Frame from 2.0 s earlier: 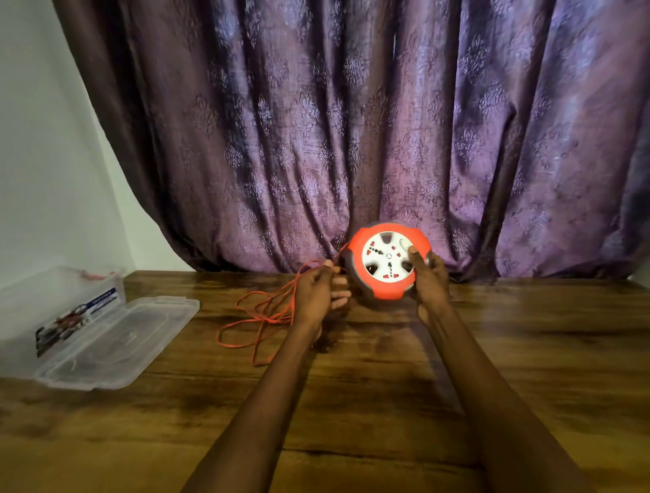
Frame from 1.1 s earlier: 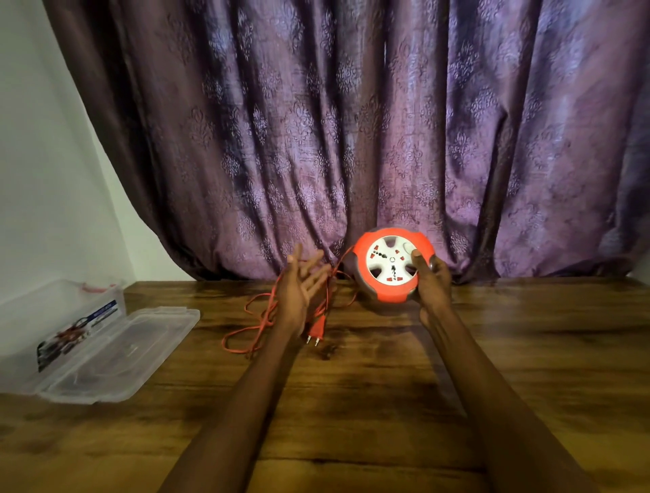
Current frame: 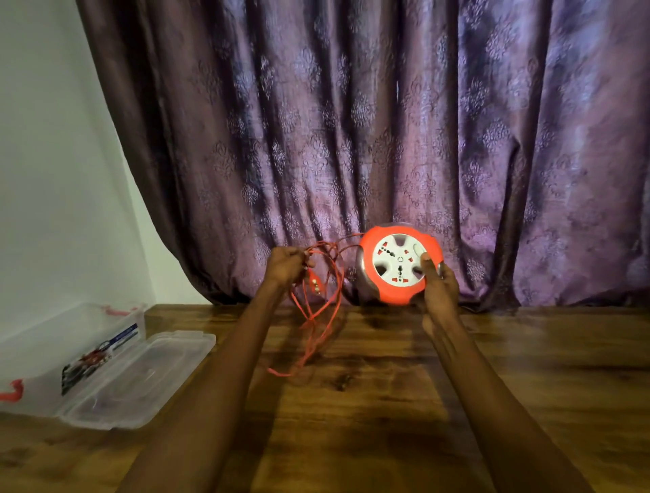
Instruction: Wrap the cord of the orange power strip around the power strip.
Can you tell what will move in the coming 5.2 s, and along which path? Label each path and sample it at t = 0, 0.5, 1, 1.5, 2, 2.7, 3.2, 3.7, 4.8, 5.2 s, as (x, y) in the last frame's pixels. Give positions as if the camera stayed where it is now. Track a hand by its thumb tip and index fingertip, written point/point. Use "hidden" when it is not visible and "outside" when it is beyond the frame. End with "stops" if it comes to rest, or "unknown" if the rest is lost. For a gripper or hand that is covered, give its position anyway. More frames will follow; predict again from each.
round orange power strip with cord: (400, 262) (361, 282) (372, 280) (376, 288) (391, 290) (390, 299) (379, 311) (368, 303) (343, 312) (339, 319)
left hand: (302, 258)/(311, 263) (267, 326)/(274, 328) (303, 316)/(304, 341) (338, 359)/(330, 353) (311, 327)/(308, 316) (317, 315)/(318, 314) (312, 291)/(315, 293) (303, 294)/(308, 291) (312, 283)/(316, 284) (304, 288)/(326, 280)
right hand: (422, 256)/(425, 257) (381, 266)/(383, 267) (389, 264)/(397, 262) (394, 274)/(401, 272) (408, 271)/(417, 267) (407, 280)/(409, 285) (384, 285)/(398, 276) (379, 287)/(396, 276) (345, 307)/(351, 285) (343, 310)/(356, 268)

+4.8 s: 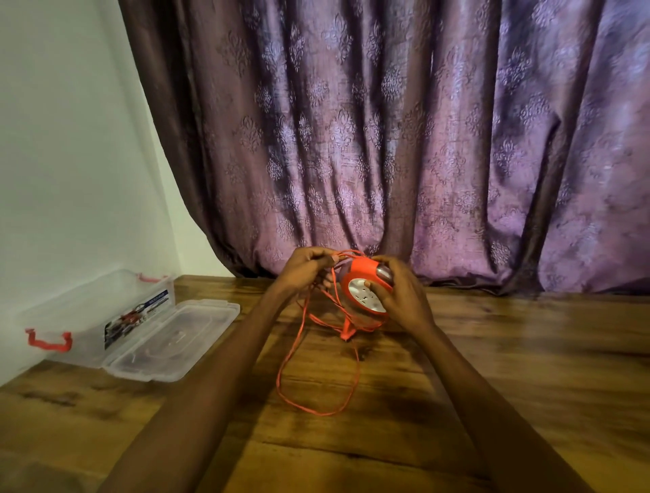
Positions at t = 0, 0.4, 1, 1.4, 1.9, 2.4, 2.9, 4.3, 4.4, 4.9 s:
round orange power strip with cord: (367, 288) (361, 294) (360, 295) (357, 296) (344, 276) (321, 231) (310, 224) (429, 242) (444, 240) (437, 256)
left hand: (337, 259)/(341, 259) (328, 263)/(350, 257) (346, 272)/(354, 259) (348, 283)/(350, 262) (319, 265)/(319, 256) (296, 232)/(294, 235) (285, 229)/(285, 234) (402, 320)/(415, 328) (446, 368)/(443, 339) (400, 334)/(401, 322)
right hand: (369, 283)/(375, 262) (366, 286)/(380, 246) (359, 281)/(361, 253) (365, 279)/(370, 262) (398, 289)/(393, 281) (401, 306)/(393, 304) (361, 303)/(356, 296) (447, 247)/(460, 248) (461, 247)/(474, 249) (456, 264)/(473, 265)

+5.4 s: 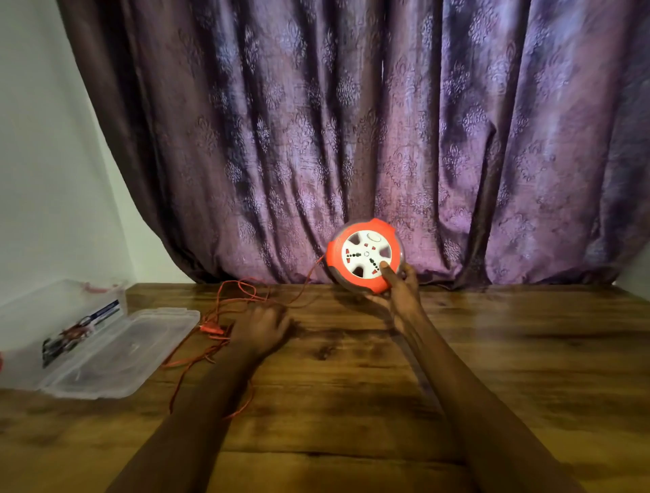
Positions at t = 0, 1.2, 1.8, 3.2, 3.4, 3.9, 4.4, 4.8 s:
round orange power strip with cord: (365, 256) (352, 291) (366, 286) (354, 286) (353, 289) (371, 259) (392, 255) (381, 267)
left hand: (292, 314)/(283, 312) (332, 283)/(331, 284) (346, 293)/(340, 284) (328, 287)/(331, 290) (326, 287)/(328, 289) (292, 287)/(296, 286) (295, 326)/(296, 330) (253, 318)/(245, 315)
right hand: (380, 266)/(391, 262) (366, 324)/(343, 295) (370, 273)/(368, 298) (370, 285)/(381, 268) (367, 286)/(375, 270) (386, 266)/(399, 257) (405, 265)/(420, 263) (394, 275)/(410, 272)

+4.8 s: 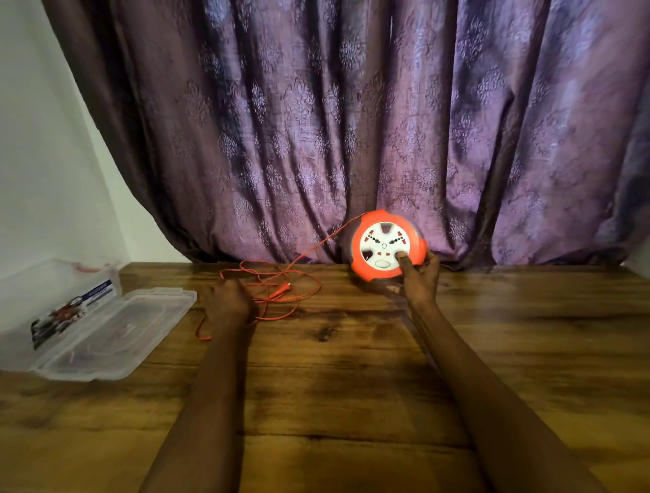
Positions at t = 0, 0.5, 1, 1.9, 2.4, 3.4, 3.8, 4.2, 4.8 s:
round orange power strip with cord: (385, 246) (369, 241) (350, 263) (352, 264) (352, 266) (342, 275) (356, 269) (373, 268) (374, 264)
left hand: (251, 298)/(243, 295) (337, 259)/(333, 265) (333, 266)/(333, 262) (334, 270)/(332, 262) (335, 271)/(336, 260) (322, 274)/(327, 269) (338, 275)/(337, 264) (354, 279)/(349, 262) (347, 274)/(351, 273)
right hand: (398, 254)/(416, 252) (382, 252)/(395, 246) (370, 280)/(350, 261) (369, 266)/(374, 270) (356, 288)/(349, 262) (358, 291)/(339, 277) (355, 288)/(356, 259) (373, 257)/(371, 280) (392, 257)/(392, 257)

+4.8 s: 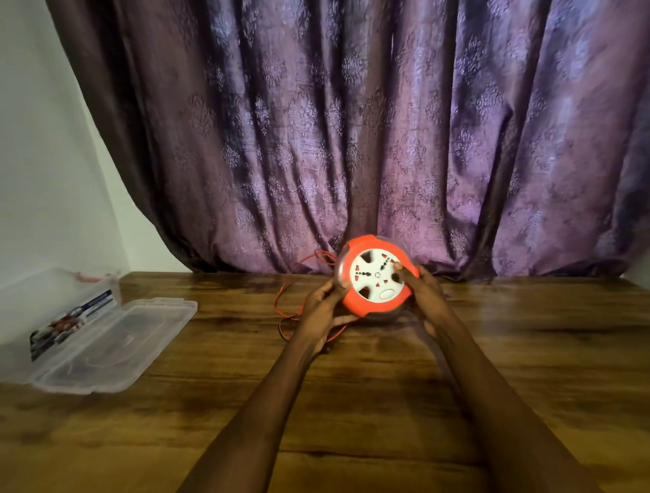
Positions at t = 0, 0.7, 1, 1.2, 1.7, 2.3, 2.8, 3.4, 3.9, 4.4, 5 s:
round orange power strip with cord: (376, 275) (422, 296) (403, 295) (391, 288) (389, 291) (386, 291) (384, 283) (390, 291) (393, 281) (399, 287) (395, 286)
left hand: (349, 285)/(352, 284) (346, 307)/(334, 298) (291, 303)/(272, 295) (283, 297)/(276, 298) (271, 284)/(272, 281) (248, 296)/(241, 292) (295, 311)/(296, 291) (258, 254)/(262, 256) (274, 243)/(280, 247) (273, 293)/(272, 293) (259, 294)/(269, 280)
right hand: (393, 269)/(393, 268) (434, 271)/(431, 275) (416, 269)/(419, 278) (407, 265)/(409, 275) (401, 268)/(404, 279) (402, 267)/(403, 277) (402, 261)/(403, 267) (404, 268)/(406, 278) (413, 261)/(412, 271) (418, 266)/(418, 276) (412, 266)/(412, 278)

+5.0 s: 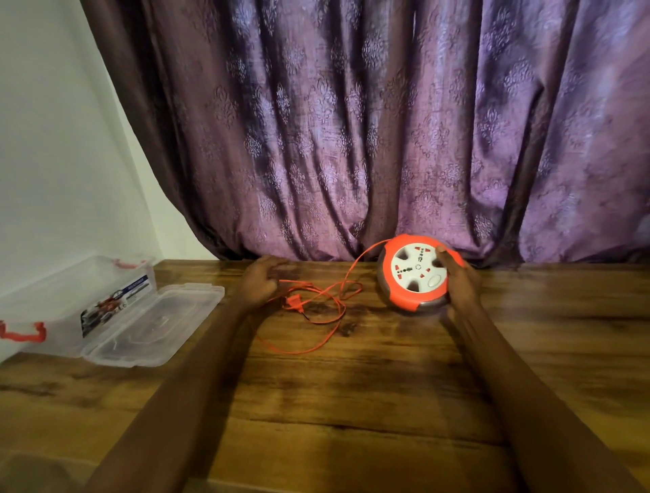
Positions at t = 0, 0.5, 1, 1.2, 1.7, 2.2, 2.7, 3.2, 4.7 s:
round orange power strip with cord: (416, 271) (413, 263) (383, 260) (392, 263) (398, 270) (388, 271) (395, 297) (394, 301) (407, 262)
left hand: (282, 279)/(292, 266) (389, 272)/(390, 268) (369, 270)/(365, 259) (380, 273)/(375, 262) (389, 282)/(381, 262) (369, 275)/(367, 266) (346, 266)/(348, 248) (333, 254)/(342, 256) (358, 265)/(364, 270)
right hand: (434, 251)/(434, 263) (431, 242)/(431, 248) (388, 280)/(384, 251) (388, 280)/(391, 250) (397, 260)/(400, 276) (405, 260)/(415, 243) (403, 267)/(398, 251) (404, 269)/(395, 251) (427, 243)/(432, 228)

